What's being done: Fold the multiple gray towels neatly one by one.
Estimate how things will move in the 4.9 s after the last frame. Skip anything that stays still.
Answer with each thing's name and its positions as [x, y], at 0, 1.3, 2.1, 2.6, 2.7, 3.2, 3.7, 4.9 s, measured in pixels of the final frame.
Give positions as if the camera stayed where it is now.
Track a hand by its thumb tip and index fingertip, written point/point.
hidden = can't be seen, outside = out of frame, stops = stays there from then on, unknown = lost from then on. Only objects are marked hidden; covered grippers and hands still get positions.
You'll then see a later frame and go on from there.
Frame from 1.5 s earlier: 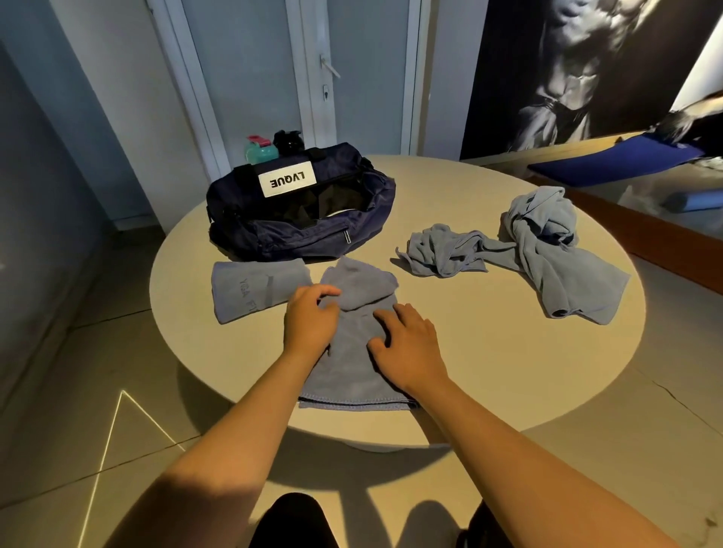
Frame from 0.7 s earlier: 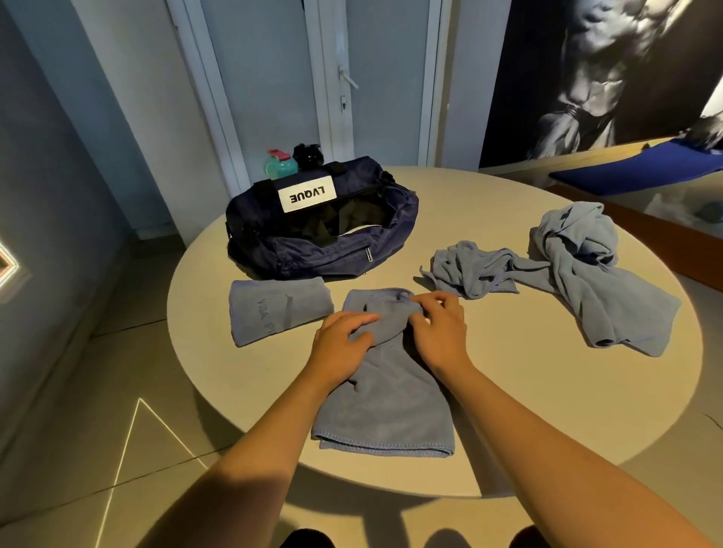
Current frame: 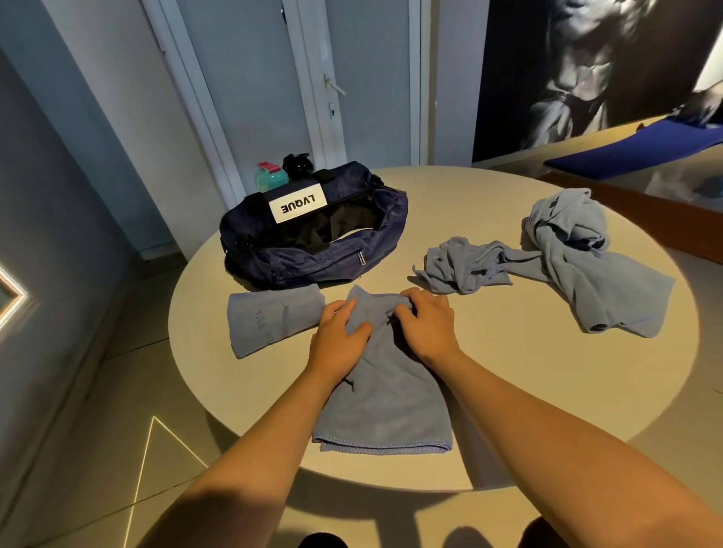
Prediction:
left hand: [364, 320]/[354, 297] [360, 320]/[356, 294] [350, 314]/[358, 299] [342, 364]/[340, 343] [346, 368]/[342, 348] [322, 373]/[341, 363] [370, 342]/[376, 321] [383, 325]/[385, 310]
right hand: [401, 304]/[395, 304] [405, 315]/[401, 297] [391, 340]/[396, 316] [395, 371]/[403, 340] [397, 375]/[403, 347] [404, 378]/[401, 346] [408, 337]/[409, 312] [413, 350]/[406, 344]

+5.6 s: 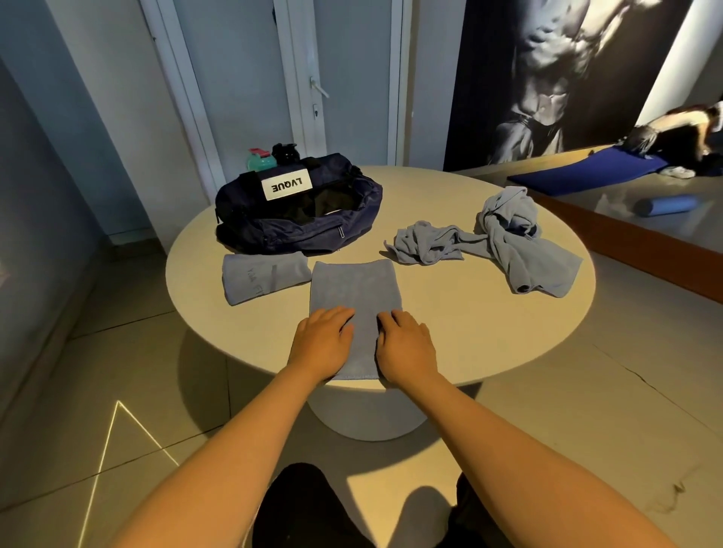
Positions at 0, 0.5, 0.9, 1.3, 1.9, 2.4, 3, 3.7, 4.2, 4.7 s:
gray towel: [359, 316] [356, 315] [354, 315] [356, 312] [355, 300] [354, 289] [357, 280] [366, 285] [376, 295] [380, 290]
left hand: [346, 321]/[350, 307] [322, 342]/[324, 318] [316, 344]/[327, 336] [331, 357]/[330, 342] [343, 329]/[342, 301] [325, 266]/[323, 261] [336, 285]/[336, 271] [350, 292]/[351, 279] [349, 294]/[346, 284] [341, 298]/[348, 285]
right hand: [383, 330]/[383, 329] [358, 344]/[355, 334] [359, 346]/[361, 332] [359, 358]/[361, 342] [380, 312]/[375, 299] [376, 295]/[378, 276] [379, 283]/[378, 279] [389, 289]/[392, 293] [385, 297]/[391, 295] [361, 320]/[366, 301]

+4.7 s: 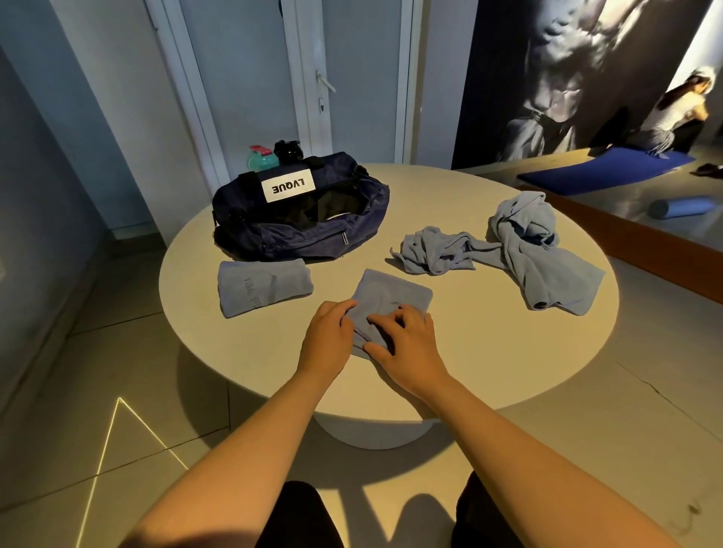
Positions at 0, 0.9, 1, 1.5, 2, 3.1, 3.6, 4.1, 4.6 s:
gray towel: [386, 305] [387, 311] [387, 312] [381, 314] [377, 316] [255, 271] [273, 289] stops
left hand: [344, 313]/[351, 299] [359, 336]/[371, 335] [360, 335]/[372, 336] [365, 326]/[371, 328] [360, 325]/[361, 311] [246, 287]/[246, 278] [257, 297]/[255, 284] [273, 295]/[258, 274] [267, 303]/[248, 278]
right hand: [365, 339]/[371, 317] [408, 342]/[388, 333] [405, 337]/[385, 335] [380, 348]/[378, 318] [390, 326]/[388, 308] [271, 259]/[283, 239] [292, 296]/[300, 289] [305, 266]/[304, 262] [305, 288]/[308, 279]

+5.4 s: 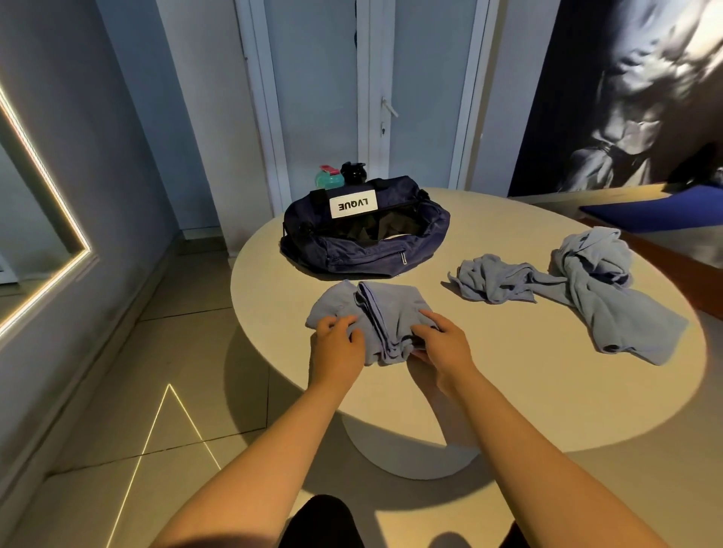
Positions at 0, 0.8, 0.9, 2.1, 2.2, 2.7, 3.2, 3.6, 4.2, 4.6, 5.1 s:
gray towel: [398, 318] [443, 257] [455, 294] [433, 308] [431, 308] [344, 295] [292, 295] [295, 303] stops
gray towel: [340, 312] [410, 319] [412, 330] [423, 349] [422, 349] [341, 336] [257, 332] [277, 335] hidden hidden hidden
gray towel: [496, 280] [496, 280] [496, 280] [496, 280] [496, 280] [496, 280] [496, 280] [496, 280] [496, 280] [484, 304] [470, 331]
left hand: [354, 329]/[357, 319] [404, 321]/[407, 325] [397, 322]/[408, 334] [401, 318]/[398, 300] [398, 320]/[392, 305] [315, 312]/[325, 296] [324, 316]/[325, 303] [358, 310]/[372, 306] [457, 316]/[461, 301] [467, 303]/[466, 295] [461, 324]/[470, 325]
right hand: [416, 331]/[412, 314] [446, 276]/[464, 262] [441, 307]/[459, 294] [442, 323]/[450, 308] [441, 321]/[448, 304] [354, 304]/[365, 297] [335, 315]/[327, 300] [389, 318]/[377, 305] [490, 314]/[487, 295] [490, 328]/[481, 326] [495, 348]/[502, 318]

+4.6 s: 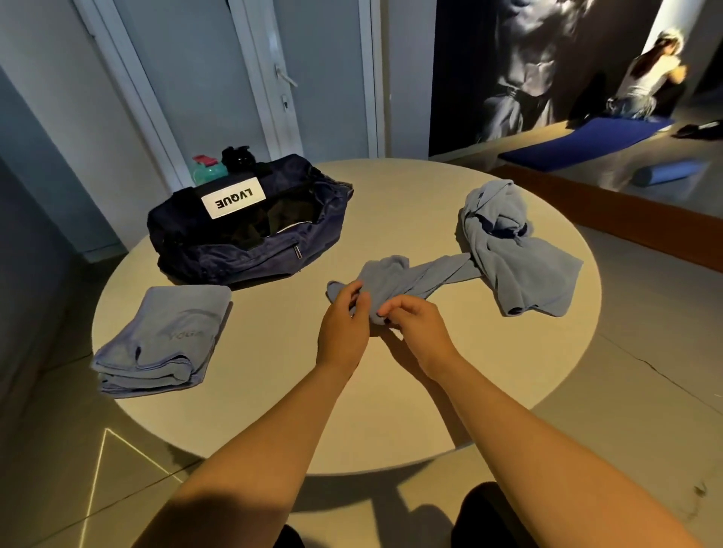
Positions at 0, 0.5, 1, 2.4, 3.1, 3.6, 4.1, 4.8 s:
gray towel: [390, 285] [379, 321] [368, 356] [388, 338] [383, 345] [382, 341] [380, 345] [350, 341]
gray towel: [513, 249] [513, 249] [513, 249] [481, 252] [474, 251] stops
left hand: [363, 293]/[363, 282] [352, 321]/[365, 319] [346, 359]/[355, 346] [401, 342]/[394, 362] [378, 356]/[369, 328] [366, 365]/[369, 327] [366, 359]/[373, 368] [254, 302]/[251, 294]
right hand: [391, 315]/[378, 317] [395, 337]/[399, 302] [403, 364]/[393, 351] [442, 299]/[440, 289] [413, 354]/[406, 339] [394, 365]/[399, 329] [402, 358]/[404, 325] [412, 364]/[413, 339]

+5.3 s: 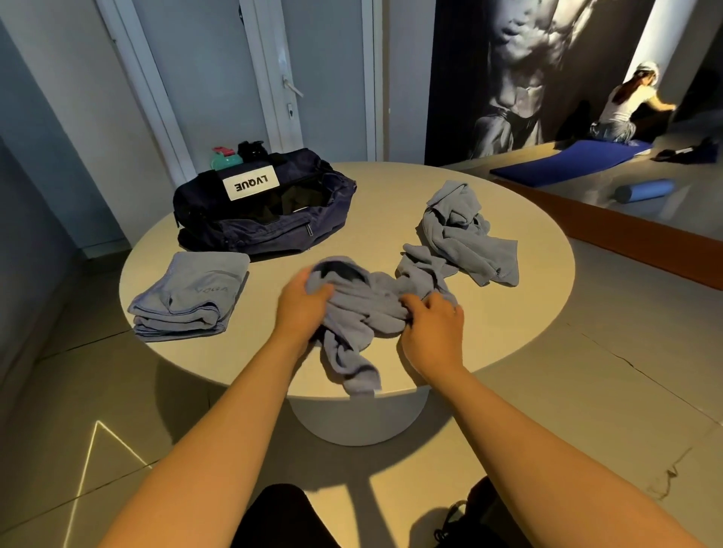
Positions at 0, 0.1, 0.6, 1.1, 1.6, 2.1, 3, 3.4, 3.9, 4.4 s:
gray towel: [367, 303] [363, 298] [383, 294] [396, 291] [382, 300] [366, 316] [367, 321] [375, 319] [378, 318] [373, 313]
left hand: [325, 286]/[326, 270] [296, 269]/[284, 254] [360, 321]/[319, 280] [330, 265]/[310, 263] [305, 294]/[311, 276] [346, 342]/[348, 320] [334, 317]/[329, 312] [313, 319]/[309, 302] [316, 334]/[305, 338] [307, 310]/[290, 293]
right hand: [414, 318]/[405, 304] [414, 316]/[415, 309] [409, 311]/[412, 303] [396, 305]/[393, 307] [384, 312]/[386, 330] [381, 339]/[374, 335] [363, 317]/[357, 305] [342, 306]/[348, 296] [343, 292]/[357, 278] [331, 299]/[338, 283]

